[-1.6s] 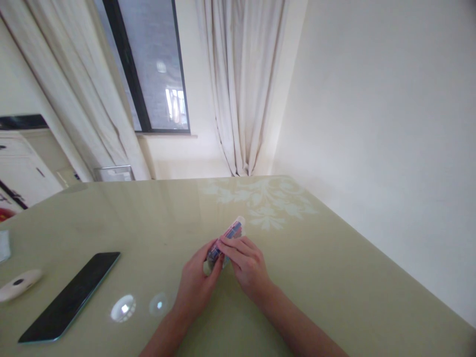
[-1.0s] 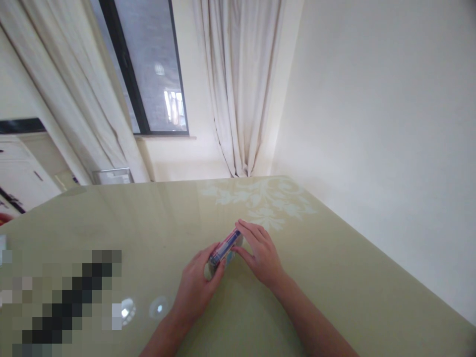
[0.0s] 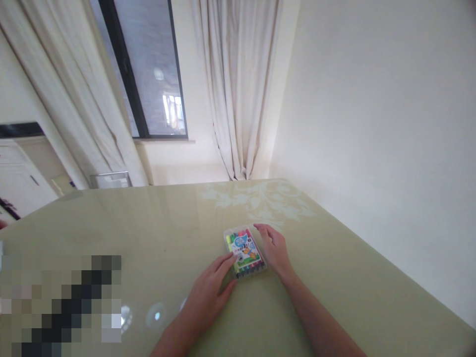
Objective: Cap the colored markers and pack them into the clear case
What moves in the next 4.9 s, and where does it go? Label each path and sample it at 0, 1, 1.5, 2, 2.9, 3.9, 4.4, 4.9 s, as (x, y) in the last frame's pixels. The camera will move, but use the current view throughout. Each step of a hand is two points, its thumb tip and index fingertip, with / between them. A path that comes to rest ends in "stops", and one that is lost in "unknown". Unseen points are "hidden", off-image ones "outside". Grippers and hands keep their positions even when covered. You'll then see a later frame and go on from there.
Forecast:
clear plastic marker case: (245, 252) (288, 233) (288, 233) (284, 230) (224, 250) (231, 260) (228, 263) (228, 263)
left hand: (232, 279)/(239, 257) (226, 271)/(233, 268) (224, 284)/(236, 273) (225, 272)/(231, 258) (222, 271)/(220, 244) (224, 267)/(229, 254) (216, 255)/(221, 254) (208, 246)/(212, 246)
right hand: (262, 224)/(254, 227) (254, 235)/(252, 224) (209, 289)/(204, 264) (285, 225)/(291, 218) (230, 252)/(225, 242) (246, 243)/(237, 235) (242, 245)/(236, 249) (247, 235)/(244, 228)

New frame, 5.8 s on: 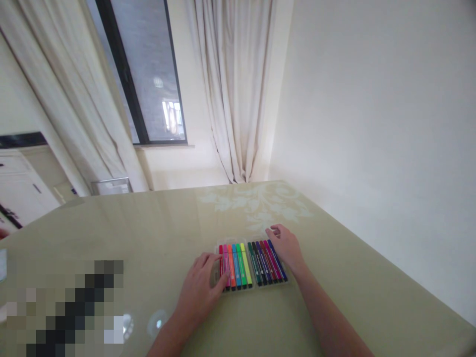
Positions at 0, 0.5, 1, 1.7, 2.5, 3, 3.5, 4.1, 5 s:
clear plastic marker case: (251, 265) (260, 271) (265, 275) (266, 273) stops
pair of red and pink markers: (223, 263) (232, 271) (237, 284) (241, 277) (209, 259) (194, 256) (190, 264) stops
pair of orange and light blue markers: (234, 267) (243, 283) (247, 278) (247, 278) (247, 278) (247, 278) (247, 278) (251, 266) (182, 251)
pair of lime green and yellow markers: (244, 266) (255, 291) (258, 285) stops
pair of dark green and black markers: (257, 264) (263, 255) (267, 279) stops
pair of dark purple and brown markers: (266, 263) (274, 263) (279, 265) stops
blue marker: (277, 260) (284, 264) (288, 264) stops
magenta marker: (273, 261) (280, 264) (284, 265) stops
left hand: (226, 271)/(224, 259) (244, 306)/(243, 277) (245, 310)/(240, 267) (242, 307)/(235, 261) (204, 262)/(209, 257) (197, 259)/(193, 256) (242, 306)/(240, 274) (243, 306)/(239, 273) (178, 260)/(177, 253)
right hand: (268, 229)/(269, 229) (234, 250)/(230, 253) (232, 249)/(233, 258) (234, 243)/(245, 257) (246, 234)/(239, 237) (239, 243)/(242, 256) (236, 243)/(241, 255) (250, 230)/(258, 248) (246, 237)/(249, 250)

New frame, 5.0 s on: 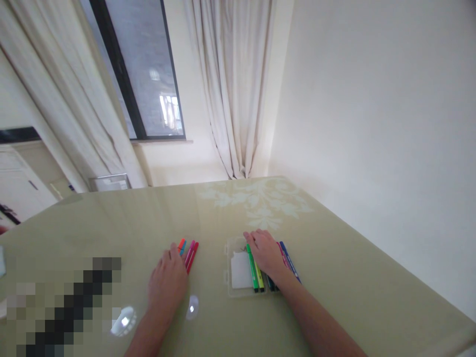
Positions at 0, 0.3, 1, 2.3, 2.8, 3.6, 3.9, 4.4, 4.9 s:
pair of orange and light blue markers: (181, 248) (188, 249) (165, 256) stops
pair of lime green and yellow markers: (255, 269) (255, 269) (255, 270) (203, 252) (192, 248) (175, 260) stops
pair of dark green and black markers: (271, 283) (271, 283) (271, 283) (271, 283) (271, 283) (271, 283) (271, 283) (271, 283) (266, 272)
left hand: (178, 257)/(176, 249) (193, 258)/(186, 252) (244, 296)/(245, 277) (197, 260)/(201, 246) (184, 257)/(188, 245) (245, 297)/(244, 278) stops
right hand: (246, 233)/(249, 247) (244, 237)/(248, 248) (242, 236)/(248, 247) (247, 229)/(244, 234) (263, 220)/(261, 234) (254, 231)/(259, 246) (254, 230)/(261, 246) (254, 230)/(263, 245) (251, 233)/(265, 244)

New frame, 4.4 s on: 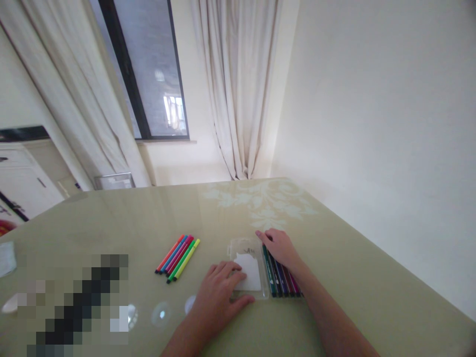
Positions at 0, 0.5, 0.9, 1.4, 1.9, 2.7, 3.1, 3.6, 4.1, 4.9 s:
pair of dark green and black markers: (271, 272) (274, 273) (278, 266) (240, 265) (209, 248) (192, 263) stops
pair of dark purple and brown markers: (283, 277) (283, 277) (283, 277) (283, 277) (283, 277) (283, 277) (286, 274) (285, 272) (281, 276) (240, 269)
left hand: (250, 298)/(247, 279) (249, 298)/(248, 278) (246, 295)/(246, 276) (237, 271)/(234, 255) (201, 257)/(202, 254) (246, 295)/(246, 270) (247, 295)/(247, 276) (246, 295)/(248, 275) (247, 296)/(248, 275) (243, 275)/(242, 265)
right hand: (258, 230)/(267, 246) (255, 234)/(269, 245) (262, 225)/(278, 239) (237, 238)/(243, 256) (262, 222)/(262, 238) (264, 230)/(269, 243) (262, 227)/(269, 241) (257, 233)/(268, 241) (249, 246)/(259, 252) (231, 246)/(234, 257)

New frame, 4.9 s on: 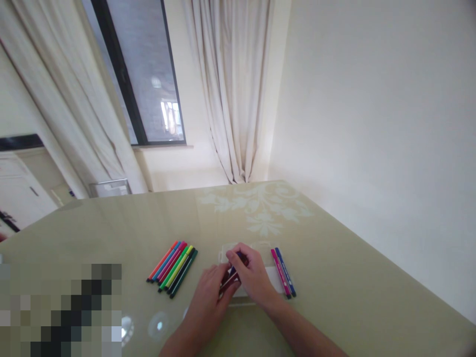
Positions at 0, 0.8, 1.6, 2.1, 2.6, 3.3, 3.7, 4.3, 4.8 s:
clear plastic marker case: (257, 274) (257, 274) (254, 264) (249, 264) (248, 262) (249, 261) (251, 266) stops
pair of dark purple and brown markers: (231, 277) (196, 267) (198, 260) (191, 264) stops
blue marker: (286, 272) (286, 272) (277, 250) hidden hidden (284, 264) (266, 260) (240, 264) (220, 251)
magenta marker: (280, 273) (280, 273) (275, 252) (267, 247) (269, 242) (281, 258) (265, 248) (239, 265) (219, 254)
left hand: (238, 281)/(238, 272) (201, 265)/(198, 265) (199, 267)/(198, 267) (197, 263)/(188, 248) (226, 278)/(228, 255) (238, 290)/(240, 266) (236, 286)/(236, 260) (235, 283)/(238, 262) (215, 264)/(214, 258)
right hand: (226, 252)/(229, 264) (267, 232)/(270, 245) (270, 248)/(267, 251) (262, 241)/(260, 243) (261, 239)/(259, 243) (262, 229)/(272, 243) (269, 225)/(270, 245) (236, 249)/(238, 264) (238, 251)/(237, 249)

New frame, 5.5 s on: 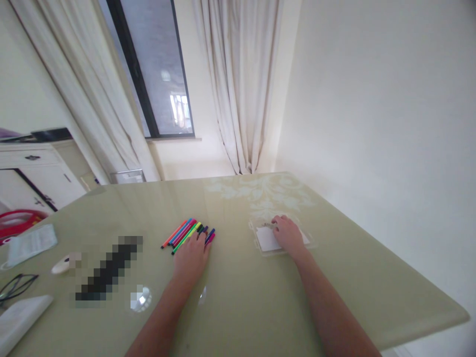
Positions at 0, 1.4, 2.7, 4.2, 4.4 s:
clear plastic marker case: (281, 236) (294, 236) stops
magenta marker: (211, 239) (210, 237) (211, 241) (224, 247) (225, 254)
left hand: (207, 242)/(205, 239) (207, 240)/(203, 238) (208, 243)/(204, 249) (227, 249)/(230, 246) (228, 254)/(229, 255)
right hand: (279, 228)/(273, 223) (283, 222)/(287, 226) (247, 234)/(248, 239) (243, 227)/(243, 225) (249, 228)/(247, 229)

